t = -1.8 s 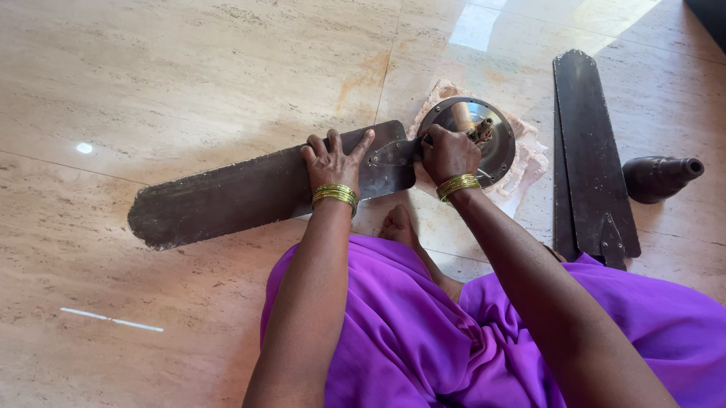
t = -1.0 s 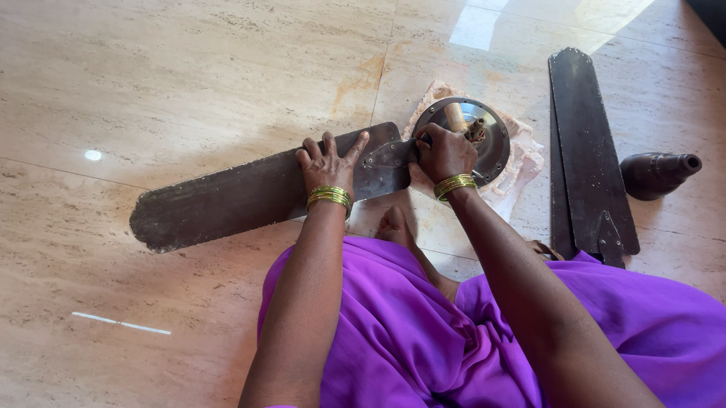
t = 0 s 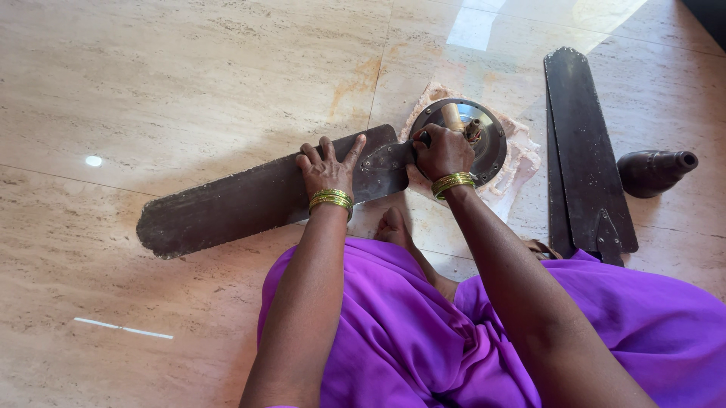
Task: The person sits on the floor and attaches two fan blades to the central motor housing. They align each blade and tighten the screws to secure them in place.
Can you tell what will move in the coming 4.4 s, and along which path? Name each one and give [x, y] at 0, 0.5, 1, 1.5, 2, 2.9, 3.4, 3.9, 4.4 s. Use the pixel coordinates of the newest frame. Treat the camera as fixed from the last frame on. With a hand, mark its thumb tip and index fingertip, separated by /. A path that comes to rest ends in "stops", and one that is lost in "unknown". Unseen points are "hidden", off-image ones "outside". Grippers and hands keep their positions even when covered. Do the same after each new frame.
left hand: [337, 190]/[362, 135] [337, 189]/[362, 134] [338, 192]/[363, 133] [337, 194]/[362, 134] [338, 194]/[363, 135] [337, 195]/[362, 135] [337, 197]/[362, 135] [340, 200]/[362, 141] [342, 203]/[361, 142]

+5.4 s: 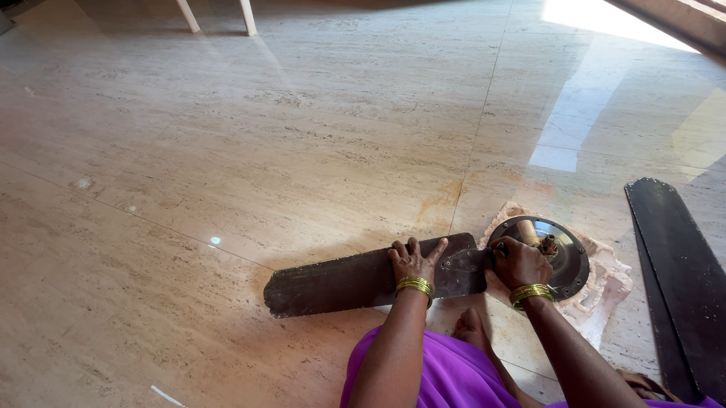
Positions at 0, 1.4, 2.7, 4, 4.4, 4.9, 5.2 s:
black-handled screwdriver: [500, 247] [502, 246] [501, 248] [534, 246] [525, 243] stops
right hand: [494, 251]/[495, 247] [494, 249]/[499, 243] [491, 250]/[502, 247] [523, 252]/[531, 232] [512, 242]/[519, 233] stops

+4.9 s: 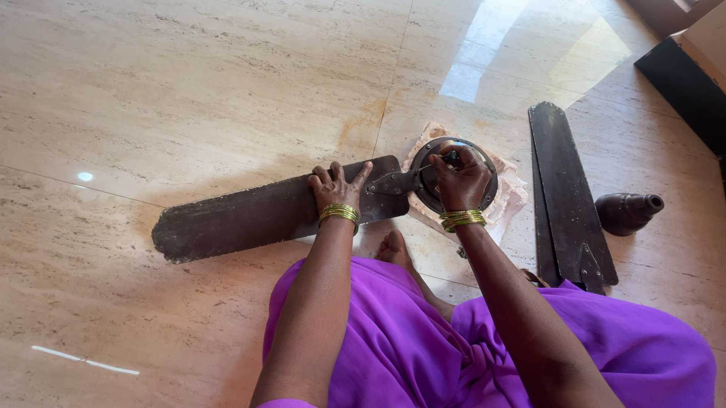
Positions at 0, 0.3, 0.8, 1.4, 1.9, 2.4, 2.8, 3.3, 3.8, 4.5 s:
black-handled screwdriver: [442, 161] [441, 160] [431, 157] [434, 148] [434, 147] [429, 153] [429, 148] [436, 149] [424, 155] [439, 143]
right hand: [432, 157]/[440, 151] [431, 159]/[436, 152] [431, 157]/[429, 144] [422, 153]/[436, 153] [421, 149]/[435, 154] [437, 158]/[431, 146] [432, 157]/[422, 138] [429, 152]/[431, 135] [429, 151]/[422, 124] [427, 144]/[439, 140]

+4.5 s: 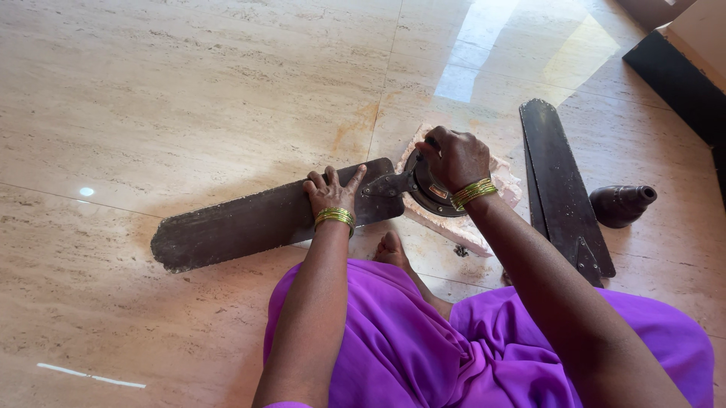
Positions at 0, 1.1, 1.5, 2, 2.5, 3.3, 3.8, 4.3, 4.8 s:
black-handled screwdriver: [429, 143] [428, 148] [427, 150] [419, 159] [429, 144] [419, 155] [421, 151] [415, 153] [425, 147]
right hand: [417, 144]/[430, 140] [419, 151]/[434, 155] [426, 138]/[434, 144] [433, 159]/[424, 150] [417, 143]/[431, 152] [429, 153]/[428, 154] [411, 141]/[425, 149] [408, 152]/[420, 152] [416, 148]/[433, 155]

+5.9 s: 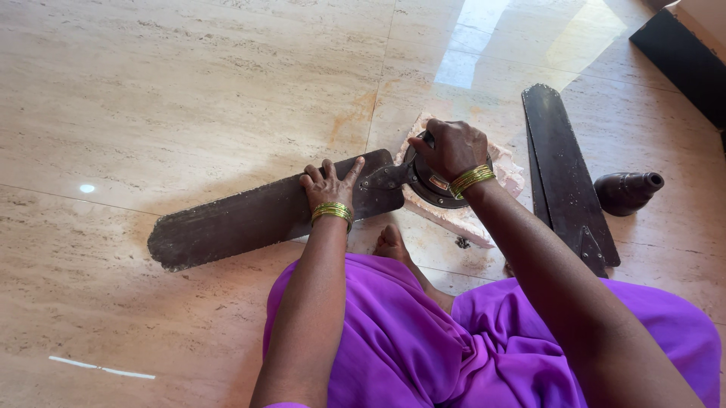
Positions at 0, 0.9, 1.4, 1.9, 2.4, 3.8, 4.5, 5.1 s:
dark brown fan blade: [277, 212] [277, 212] [277, 212] [277, 212] [276, 212] [277, 209] [280, 203] [281, 195]
black-handled screwdriver: [425, 138] [420, 139] [412, 144] [412, 144] [414, 143] [461, 156] [512, 197] hidden
left hand: [341, 207]/[360, 157] [341, 207]/[360, 157] [341, 209]/[360, 158] [339, 208]/[360, 158] [341, 209]/[359, 158] [337, 223]/[355, 155] [345, 221]/[350, 165] [364, 214]/[343, 212]
right hand: [411, 140]/[431, 141] [417, 145]/[413, 126] [416, 136]/[406, 123] [412, 138]/[406, 128] [415, 141]/[409, 130] [486, 149]/[485, 134] [495, 196]/[499, 190] [450, 229]/[463, 213]

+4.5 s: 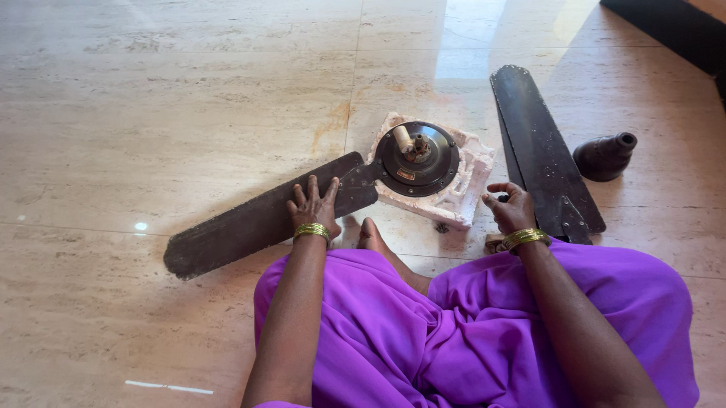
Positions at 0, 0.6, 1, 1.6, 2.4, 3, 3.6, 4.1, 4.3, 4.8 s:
dark brown fan blade: [272, 216] [274, 209] [274, 201] [274, 202] [279, 193] [280, 192] [284, 190] [281, 190] [279, 190] [275, 192]
left hand: [333, 230]/[336, 178] [351, 222]/[334, 222] [346, 226]/[337, 221] [341, 225]/[336, 222] [340, 219]/[336, 216] [354, 226]/[350, 220] stops
right hand: [483, 198]/[490, 192] [435, 234]/[451, 217] [440, 233]/[449, 222] [438, 235]/[448, 224] [440, 237]/[448, 227] [439, 240]/[454, 229] [441, 240]/[457, 231] [438, 240]/[455, 232] stops

